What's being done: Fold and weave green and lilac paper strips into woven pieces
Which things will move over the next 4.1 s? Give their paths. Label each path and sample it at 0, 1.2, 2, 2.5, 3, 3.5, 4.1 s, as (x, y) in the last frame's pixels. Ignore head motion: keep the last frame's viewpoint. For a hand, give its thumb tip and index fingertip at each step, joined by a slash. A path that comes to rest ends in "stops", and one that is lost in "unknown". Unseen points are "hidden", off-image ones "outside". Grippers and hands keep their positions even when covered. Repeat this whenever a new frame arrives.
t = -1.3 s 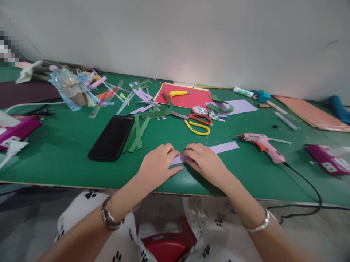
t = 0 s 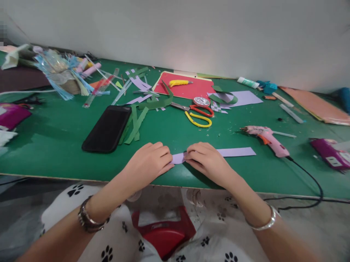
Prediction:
long lilac paper strip: (198, 155) (197, 154) (199, 152) (197, 153) (201, 153) (206, 154) (207, 154)
left hand: (173, 163)/(166, 164) (169, 158)/(163, 162) (165, 158)/(158, 162) (169, 163)/(168, 159) (184, 186)/(178, 158) (187, 191)/(184, 159) (191, 190)/(188, 156)
right hand: (186, 160)/(186, 162) (183, 154)/(187, 159) (184, 151)/(189, 158) (184, 151)/(189, 159) (191, 152)/(195, 158) (208, 150)/(211, 157) (214, 150)/(217, 157)

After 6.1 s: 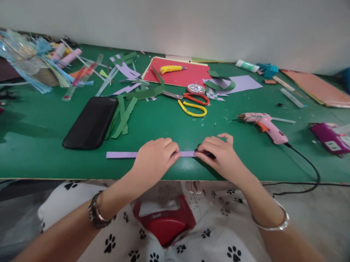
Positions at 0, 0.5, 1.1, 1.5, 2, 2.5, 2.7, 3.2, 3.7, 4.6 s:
left hand: (177, 153)/(172, 157) (176, 153)/(170, 157) (175, 153)/(169, 157) (175, 153)/(169, 157) (173, 153)/(167, 157) (160, 153)/(153, 158) (155, 154)/(148, 158) (140, 154)/(133, 160) (119, 154)/(121, 158) (226, 186)/(217, 152)
right hand: (196, 151)/(201, 156) (203, 150)/(209, 156) (208, 150)/(214, 156) (213, 149)/(219, 156) (214, 148)/(220, 156) (218, 147)/(224, 155) (218, 148)/(225, 156) (218, 147)/(225, 155) (218, 147)/(225, 156) (219, 148)/(222, 154)

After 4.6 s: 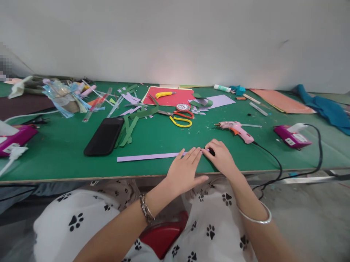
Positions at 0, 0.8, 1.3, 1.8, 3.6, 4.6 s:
left hand: (208, 176)/(201, 152) (206, 177)/(200, 153) (179, 180)/(175, 155) (152, 175)/(156, 156) (151, 171)/(159, 158) (117, 127)/(106, 117)
right hand: (202, 149)/(205, 154) (208, 149)/(209, 153) (208, 149)/(210, 154) (208, 149)/(210, 155) (203, 151)/(206, 136) (175, 156)/(171, 148)

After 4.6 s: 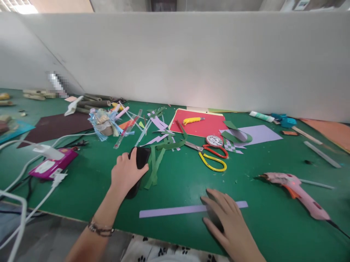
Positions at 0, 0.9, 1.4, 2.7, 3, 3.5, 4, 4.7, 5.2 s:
long lilac paper strip: (194, 209) (193, 190) (194, 180) (204, 176) (200, 184) (200, 182) (197, 179) (192, 180) (189, 181)
left hand: (144, 162)/(135, 149) (195, 192)/(196, 192) (192, 176)/(189, 188) (202, 175)/(190, 188) (209, 180)/(199, 191) (211, 178)/(205, 185) (206, 177)/(200, 188) (202, 180)/(200, 183) (200, 179)/(195, 186)
right hand: (206, 217)/(201, 201) (212, 189)/(211, 197) (197, 182)/(190, 174) (231, 175)/(216, 172) (209, 179)/(200, 165) (205, 167)/(203, 177) (201, 172)/(198, 176) (208, 170)/(209, 170) (207, 170)/(209, 170)

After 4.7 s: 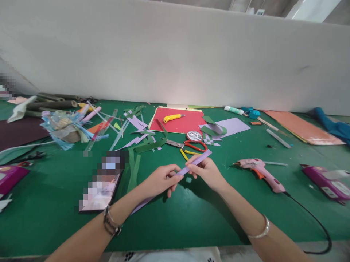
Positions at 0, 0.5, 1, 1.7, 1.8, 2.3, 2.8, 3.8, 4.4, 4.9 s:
long lilac paper strip: (172, 179) (169, 180) (171, 182) (170, 183) (170, 182) (168, 185) (167, 184) (168, 182) (170, 185) (169, 183)
left hand: (182, 177)/(180, 180) (180, 177)/(175, 185) (181, 177)/(177, 189) (185, 178)/(182, 190) (186, 176)/(183, 187) (184, 176)/(179, 191) (183, 175)/(180, 185) (181, 173)/(178, 185) (181, 176)/(177, 188) (179, 176)/(174, 187)
right hand: (186, 167)/(188, 166) (185, 166)/(188, 166) (187, 167)/(193, 168) (184, 170)/(187, 166) (186, 172)/(185, 159) (187, 169)/(186, 170) (182, 172)/(181, 167) (196, 161)/(192, 163) (184, 168)/(194, 181) (192, 158)/(203, 173)

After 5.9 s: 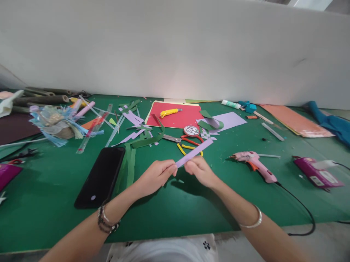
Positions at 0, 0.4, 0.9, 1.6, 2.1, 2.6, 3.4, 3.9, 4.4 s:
long lilac paper strip: (167, 171) (171, 173) (167, 173) (166, 174) (164, 175) (165, 172) (169, 170) (181, 166) (191, 159)
left hand: (177, 166)/(172, 178) (178, 171)/(173, 183) (178, 172)/(173, 178) (178, 172)/(175, 180) (177, 171)/(175, 179) (178, 168)/(174, 179) (177, 167)/(174, 179) (179, 171)/(174, 182) (181, 176)/(175, 187)
right hand: (188, 161)/(191, 173) (179, 165)/(184, 178) (177, 167)/(187, 178) (181, 164)/(190, 177) (192, 150)/(200, 169) (184, 165)/(192, 172) (184, 156)/(190, 172) (208, 139)/(210, 158) (225, 141)/(213, 148)

